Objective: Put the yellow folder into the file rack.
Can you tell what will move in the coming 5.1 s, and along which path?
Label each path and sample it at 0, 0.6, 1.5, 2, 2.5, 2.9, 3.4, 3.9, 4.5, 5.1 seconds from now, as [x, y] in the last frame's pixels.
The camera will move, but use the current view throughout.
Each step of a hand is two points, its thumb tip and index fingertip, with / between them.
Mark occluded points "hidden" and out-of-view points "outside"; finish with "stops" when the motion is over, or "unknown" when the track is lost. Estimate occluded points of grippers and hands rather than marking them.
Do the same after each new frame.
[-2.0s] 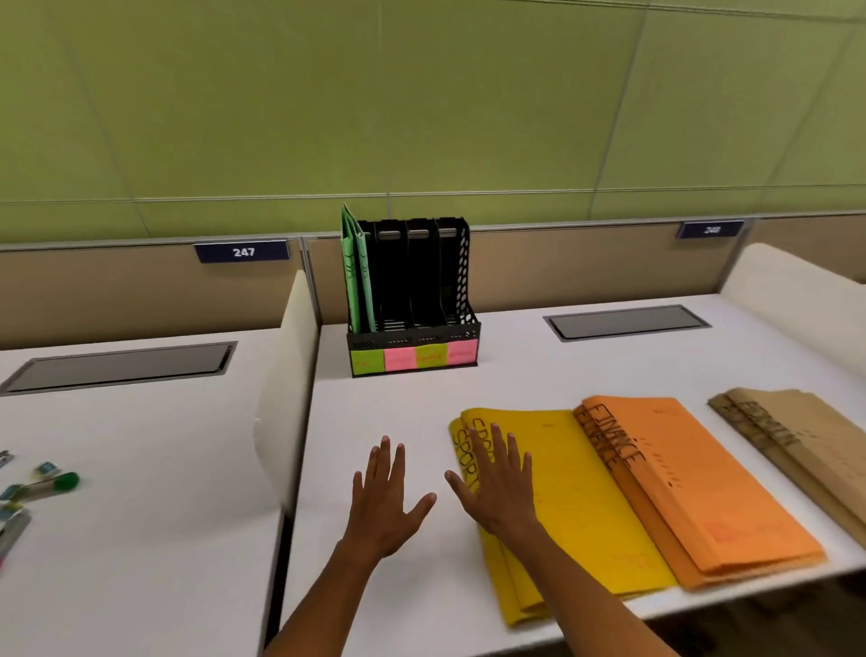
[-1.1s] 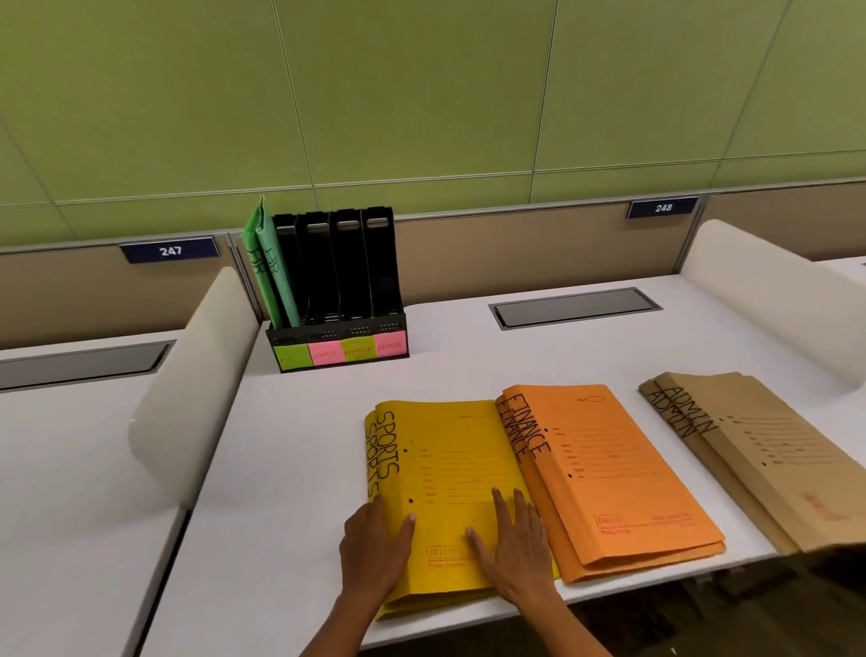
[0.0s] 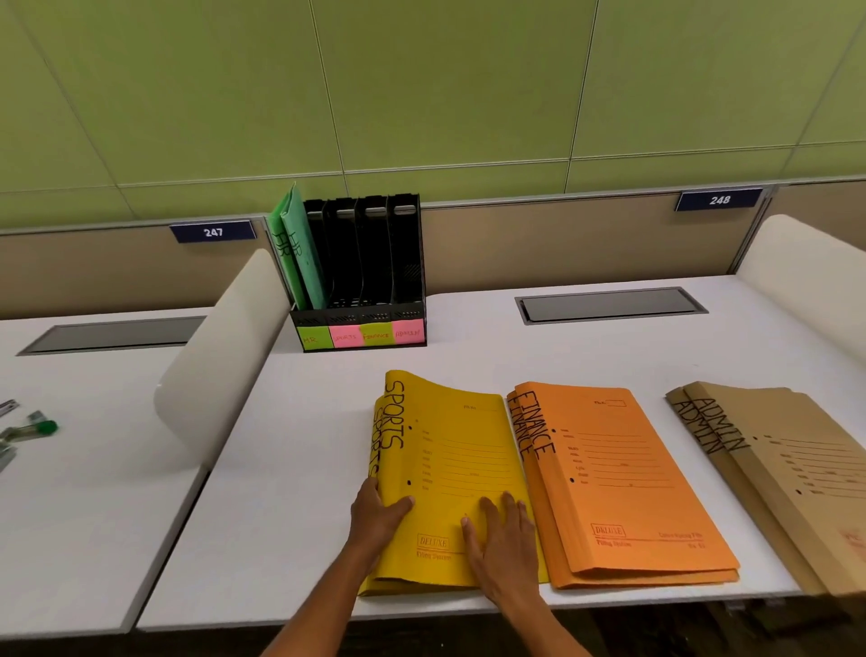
yellow SPORTS folder: [451, 474] [416, 412] [341, 254] [319, 214] [317, 188] [323, 194] [322, 186] [312, 212] [322, 241] [326, 251]
left hand: [411, 495]/[388, 480] [388, 438]/[372, 426] [349, 347]/[335, 321] [332, 332]/[313, 298] [311, 330]/[306, 309] [318, 338]/[314, 315] [324, 343]/[313, 315] [323, 342]/[315, 317] [322, 341]/[316, 318] [316, 353]/[306, 324]
right hand: [467, 518]/[484, 496] [441, 441]/[462, 417] [327, 278]/[335, 256] [317, 231]/[327, 210] [315, 216]/[323, 203] [323, 229]/[327, 217] [322, 227]/[326, 216] [308, 238]/[321, 215] [306, 275]/[327, 248] [331, 320]/[352, 291]

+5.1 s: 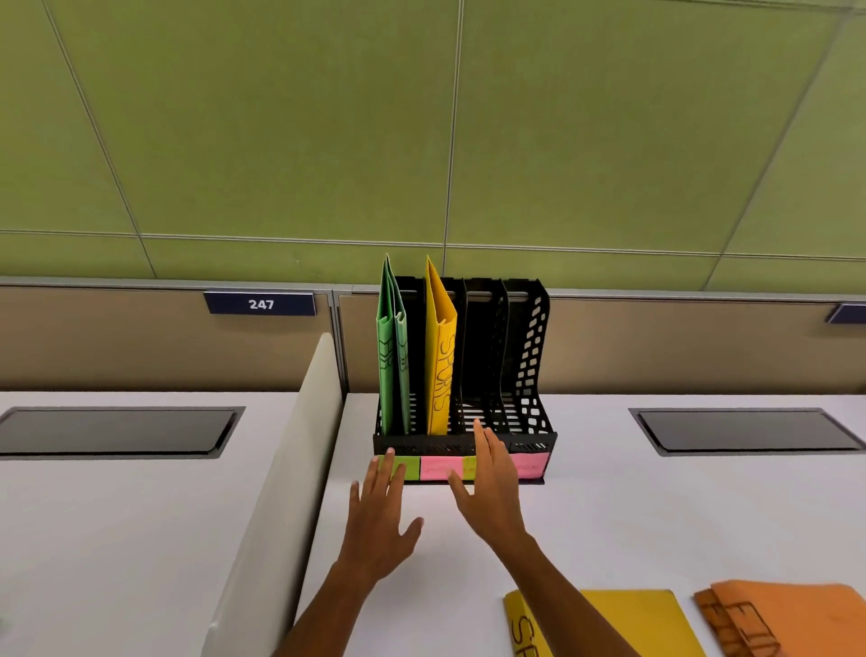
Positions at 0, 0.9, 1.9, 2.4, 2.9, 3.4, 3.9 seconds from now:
yellow SPORTS folder: [636, 627] [636, 627] [636, 627] outside outside [587, 566] [529, 446]
left hand: [421, 514]/[402, 462] outside/[494, 643] outside outside outside outside [595, 578]/[563, 555]
right hand: [450, 469]/[479, 423] outside/[640, 648] outside outside outside/[722, 656] [657, 484]/[668, 382] [544, 391]/[560, 341]

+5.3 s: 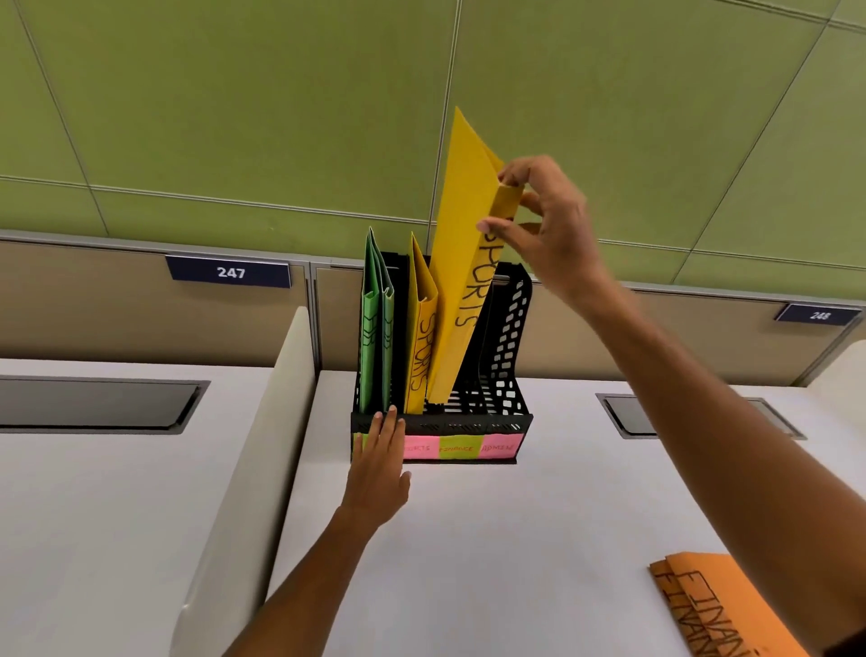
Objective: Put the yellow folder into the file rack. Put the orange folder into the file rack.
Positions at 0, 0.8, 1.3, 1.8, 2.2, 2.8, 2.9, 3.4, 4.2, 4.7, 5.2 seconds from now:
yellow SPORTS folder: [467, 264] [449, 326] [440, 336] stops
orange FINANCE folder: [724, 607] [724, 607] [724, 607] [724, 607] [724, 607] [724, 607] [724, 607] outside outside [682, 533] [559, 410]
left hand: [410, 466]/[400, 416] [411, 476]/[394, 419] [424, 493]/[401, 442] [501, 568]/[477, 508] [629, 635]/[590, 566] outside outside outside outside [716, 586]/[692, 573] [603, 513]/[575, 502]
right hand: [482, 221]/[504, 189] [443, 343]/[452, 308] [446, 419]/[482, 355] [547, 586]/[587, 527] [695, 650]/[738, 596] outside outside outside outside [760, 503]/[758, 441] [621, 357]/[635, 279]

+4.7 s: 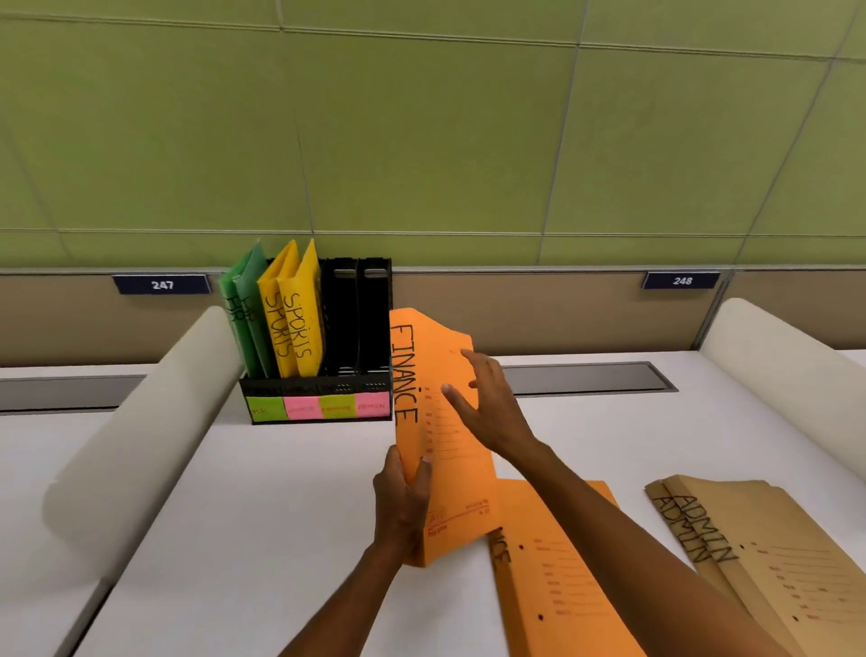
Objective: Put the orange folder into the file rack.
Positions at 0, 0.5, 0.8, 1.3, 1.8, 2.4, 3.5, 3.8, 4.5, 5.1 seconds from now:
orange FINANCE folder: [444, 433] [338, 345] [320, 317] [321, 275] [328, 270] [326, 303] [328, 312] stops
left hand: [428, 453]/[420, 449] [339, 403]/[325, 399] [322, 373]/[309, 370] [319, 332]/[303, 317] [328, 340]/[307, 320] [332, 409]/[321, 377] [348, 448]/[336, 419] [403, 493]/[383, 448] [522, 578]/[485, 524] [540, 587]/[491, 554]
right hand: [443, 387]/[462, 349] [302, 284]/[325, 237] [271, 258]/[290, 228] [268, 225]/[287, 197] [293, 238]/[303, 208] [299, 299]/[313, 264] [365, 436]/[388, 394] [430, 495]/[454, 450] [593, 587]/[622, 547] [625, 598]/[653, 576]

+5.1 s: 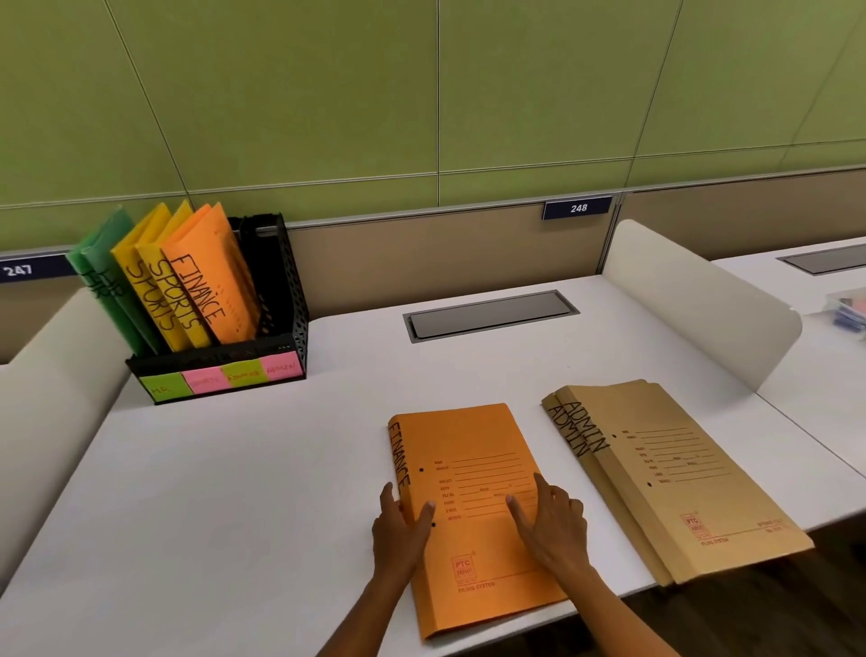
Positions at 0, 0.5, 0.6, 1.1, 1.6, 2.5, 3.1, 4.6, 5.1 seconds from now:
orange FINANCE folder: [476, 512] [459, 504] [454, 499] [398, 441] [290, 380] [212, 329] [155, 224] [220, 268] [227, 279]
left hand: [433, 500]/[393, 482] [426, 494]/[407, 490] [419, 487]/[400, 483] [360, 430]/[338, 417] [270, 386]/[251, 370] [197, 367]/[200, 358] [218, 395]/[203, 370] [227, 390]/[209, 363] [251, 421]/[234, 383]
right hand: [510, 496]/[539, 474] [489, 484]/[514, 473] [486, 481]/[511, 471] [402, 405]/[428, 379] [217, 276]/[234, 234] [138, 252]/[156, 241] [75, 113]/[100, 99] [185, 286]/[199, 233] [243, 397]/[278, 357]

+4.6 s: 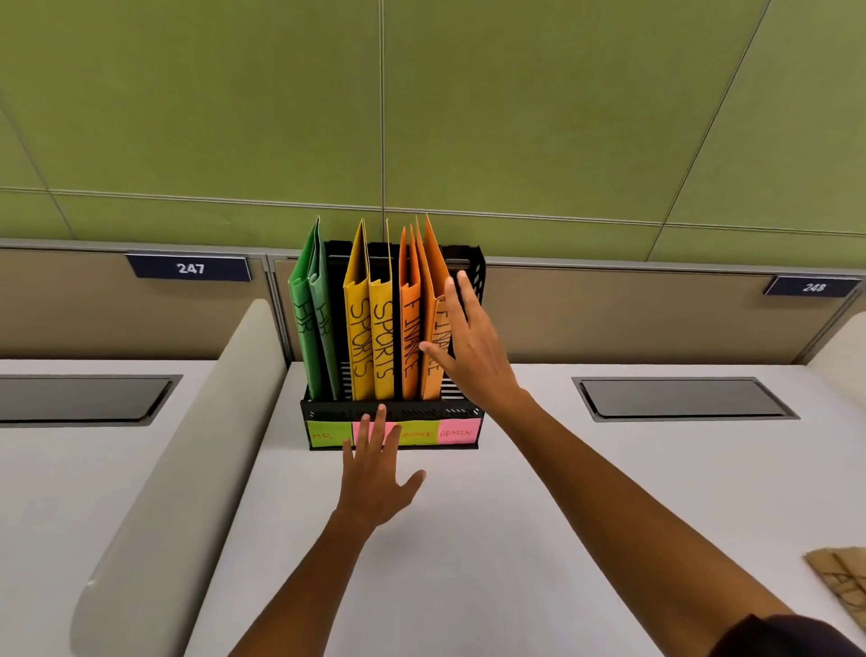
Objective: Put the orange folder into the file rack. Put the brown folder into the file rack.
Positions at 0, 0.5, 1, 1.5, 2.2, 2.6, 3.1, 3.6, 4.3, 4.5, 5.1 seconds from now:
brown ADMIN folder: [844, 580] [844, 580] [844, 580] [844, 580] [844, 580] [844, 580] outside outside [778, 612] [717, 587] [569, 528]
left hand: [423, 470]/[397, 424] [470, 531]/[441, 467] [551, 627]/[520, 543] outside outside outside outside outside outside outside [632, 627]/[615, 610]
right hand: [422, 344]/[452, 280] [480, 508]/[511, 451] [591, 629]/[629, 566] outside outside outside outside outside outside outside [608, 513]/[620, 417]

